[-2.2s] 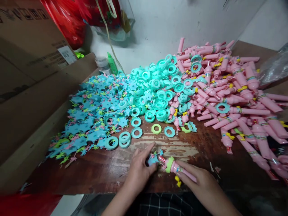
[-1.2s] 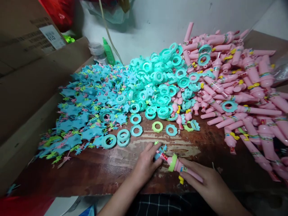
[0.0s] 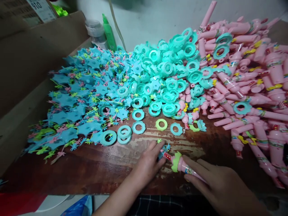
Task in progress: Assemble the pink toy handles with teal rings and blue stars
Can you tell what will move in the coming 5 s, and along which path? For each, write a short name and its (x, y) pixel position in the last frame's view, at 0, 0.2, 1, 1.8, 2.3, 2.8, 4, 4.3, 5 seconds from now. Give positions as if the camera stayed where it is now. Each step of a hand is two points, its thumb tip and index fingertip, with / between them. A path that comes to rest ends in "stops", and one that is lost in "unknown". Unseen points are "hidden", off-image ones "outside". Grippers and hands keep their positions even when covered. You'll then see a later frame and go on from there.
pink toy handle with green collar: (185, 167) (175, 159) (207, 150) stops
blue star topper: (163, 152) (163, 152) (179, 137) stops
pink toy handle: (237, 140) (237, 140) (231, 138) (185, 168) (193, 214) (169, 163) (185, 171) (188, 171) (196, 178)
lime green ring: (161, 125) (161, 125) (162, 130) (171, 152) (184, 195) (160, 156) (176, 162) (179, 163) (183, 169)
blue star topper: hidden hidden hidden hidden hidden hidden (127, 113) (131, 119) (167, 155)
left hand: (164, 157)/(167, 143) (163, 157)/(167, 142) (161, 136)/(162, 135) (163, 133)/(163, 134) (181, 165)/(156, 128) (121, 98)/(114, 101) (126, 117)/(109, 106) (133, 125)/(110, 108) (162, 155)/(165, 141)
right hand: (189, 174)/(180, 159) (182, 165)/(177, 164) (237, 140)/(228, 133) (182, 174)/(179, 157) (179, 186)/(161, 174) (162, 165)/(161, 150) (177, 172)/(172, 161) (180, 170)/(172, 160) (183, 174)/(177, 159)

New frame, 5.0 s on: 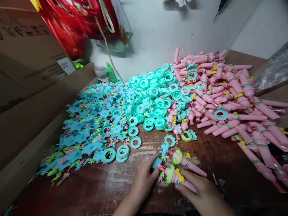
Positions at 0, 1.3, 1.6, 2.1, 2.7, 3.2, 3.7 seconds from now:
pink toy handle: (179, 179) (195, 177) stops
lime green ring: (170, 174) (178, 166) stops
blue star topper: (156, 163) (162, 160) stops
pink toy handle: hidden (239, 129) (244, 128) (166, 171) (163, 176) (166, 165) (171, 178)
teal ring: (123, 151) (129, 141) (135, 142) (150, 146) (157, 171) (159, 157) (161, 172)
blue star topper: hidden hidden hidden hidden (117, 120) (123, 130) (148, 157)
left hand: (158, 168)/(160, 153) (142, 147)/(139, 144) (143, 148)/(141, 148) (147, 140)/(148, 132) (131, 128)/(127, 118) (132, 138)/(130, 125) (147, 163)/(146, 146)
right hand: (178, 185)/(174, 171) (228, 136)/(229, 129) (237, 132)/(238, 128) (171, 183)/(167, 163) (169, 187)/(160, 182) (167, 170)/(163, 165) (172, 184)/(168, 171)

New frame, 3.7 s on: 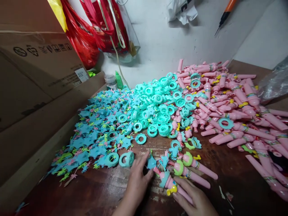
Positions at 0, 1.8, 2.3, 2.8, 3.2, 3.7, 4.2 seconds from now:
pink toy handle with green collar: (199, 166) (195, 158) hidden hidden hidden hidden hidden
pink toy handle: (191, 175) (198, 170) hidden hidden hidden hidden hidden
lime green ring: (179, 167) (186, 162) hidden hidden hidden hidden hidden
blue star topper: (164, 161) (173, 167) hidden hidden hidden hidden hidden
pink toy handle: (175, 187) (203, 180) hidden hidden hidden hidden hidden
teal ring: (165, 179) (195, 175) hidden hidden hidden hidden hidden
blue star topper: (151, 163) (184, 174) hidden hidden hidden hidden hidden
pink toy handle: hidden hidden hidden hidden (268, 170) (234, 164) (251, 198)
lime green ring: hidden (191, 144) (192, 141) (180, 147) (171, 154) (169, 171) (167, 172)
pink toy handle: hidden hidden hidden hidden (232, 160) (188, 147) (188, 147)
left hand: (150, 169)/(149, 151) (156, 156)/(164, 149) (192, 151)/(195, 143) (186, 153)/(187, 150) (175, 163)/(175, 161) (171, 194)/(188, 190) (168, 178)/(176, 167)
right hand: (175, 193)/(172, 179) (197, 173)/(188, 155) unknown

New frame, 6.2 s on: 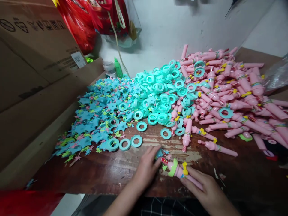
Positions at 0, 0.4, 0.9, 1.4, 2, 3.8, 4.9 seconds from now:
pink toy handle: (183, 174) (179, 170) (174, 161) (181, 166) (174, 159) (185, 152) (185, 152)
lime green ring: (173, 168) (169, 164) (167, 159) (173, 163) (166, 157) (177, 147) (177, 147)
blue star topper: (159, 154) (159, 155) (159, 155) (158, 154) (154, 151) (168, 140) (168, 140)
pink toy handle: (187, 134) (187, 134) (187, 134) (187, 134) (187, 134) (159, 162) (179, 168)
teal ring: (136, 141) (136, 141) (136, 141) (136, 141) (136, 141) (152, 154) (170, 163)
blue star topper: hidden hidden hidden hidden hidden (122, 126) (156, 154)
left hand: (161, 159)/(163, 147) (159, 159)/(162, 150) (160, 160)/(162, 147) (159, 159)/(161, 145) (157, 157)/(157, 141) (125, 129)/(124, 123) (157, 159)/(159, 147)
right hand: (182, 179)/(177, 169) (178, 175)/(175, 166) (176, 168)/(172, 162) (182, 175)/(177, 161) (174, 165)/(170, 157) (159, 162)/(154, 169) (177, 172)/(174, 162)

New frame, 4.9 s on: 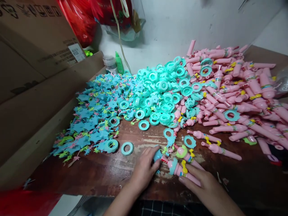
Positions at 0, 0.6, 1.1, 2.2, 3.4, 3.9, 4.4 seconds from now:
pink toy handle: (183, 172) (182, 173) (181, 174) (188, 159) stops
teal ring: (173, 167) (172, 168) (172, 167) (178, 153) stops
blue star topper: (158, 156) (157, 156) (157, 156) (166, 145) stops
pink toy handle: (221, 151) (221, 151) (221, 151) (221, 151) hidden (167, 162) (172, 167)
teal ring: (144, 125) (144, 125) (144, 125) (143, 124) (153, 168) (159, 153) (165, 160)
blue star topper: hidden hidden hidden hidden hidden (117, 125) (152, 152)
left hand: (159, 161)/(161, 148) (158, 162)/(162, 148) (158, 162)/(162, 148) (149, 129)/(146, 126) (150, 160)/(150, 144) (119, 127)/(118, 116) (152, 154)/(154, 138)
right hand: (180, 176)/(176, 165) (182, 181)/(175, 163) (180, 182)/(175, 163) (190, 162)/(187, 147) unknown

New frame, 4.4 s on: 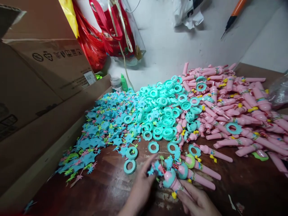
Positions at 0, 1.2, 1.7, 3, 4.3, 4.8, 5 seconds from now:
pink toy handle: (177, 187) (174, 186) (197, 190) hidden hidden hidden hidden
teal ring: (169, 178) (169, 182) (186, 184) hidden hidden hidden hidden
blue star topper: (156, 169) (160, 175) (168, 174) hidden hidden hidden hidden
pink toy handle: (213, 153) (213, 153) (213, 153) (213, 153) (182, 201) (182, 198) (183, 194)
lime green ring: hidden hidden hidden (169, 144) (171, 180) (172, 178) (173, 175)
blue star topper: hidden hidden hidden hidden (124, 150) (120, 139) (121, 134)
left hand: (156, 171)/(158, 154) (161, 182)/(164, 162) (162, 175)/(157, 153) (172, 147)/(170, 145) (132, 147)/(126, 140) (121, 138)/(115, 131) unknown
right hand: (176, 191)/(172, 187) (187, 193)/(180, 192) (199, 192)/(190, 175) unknown

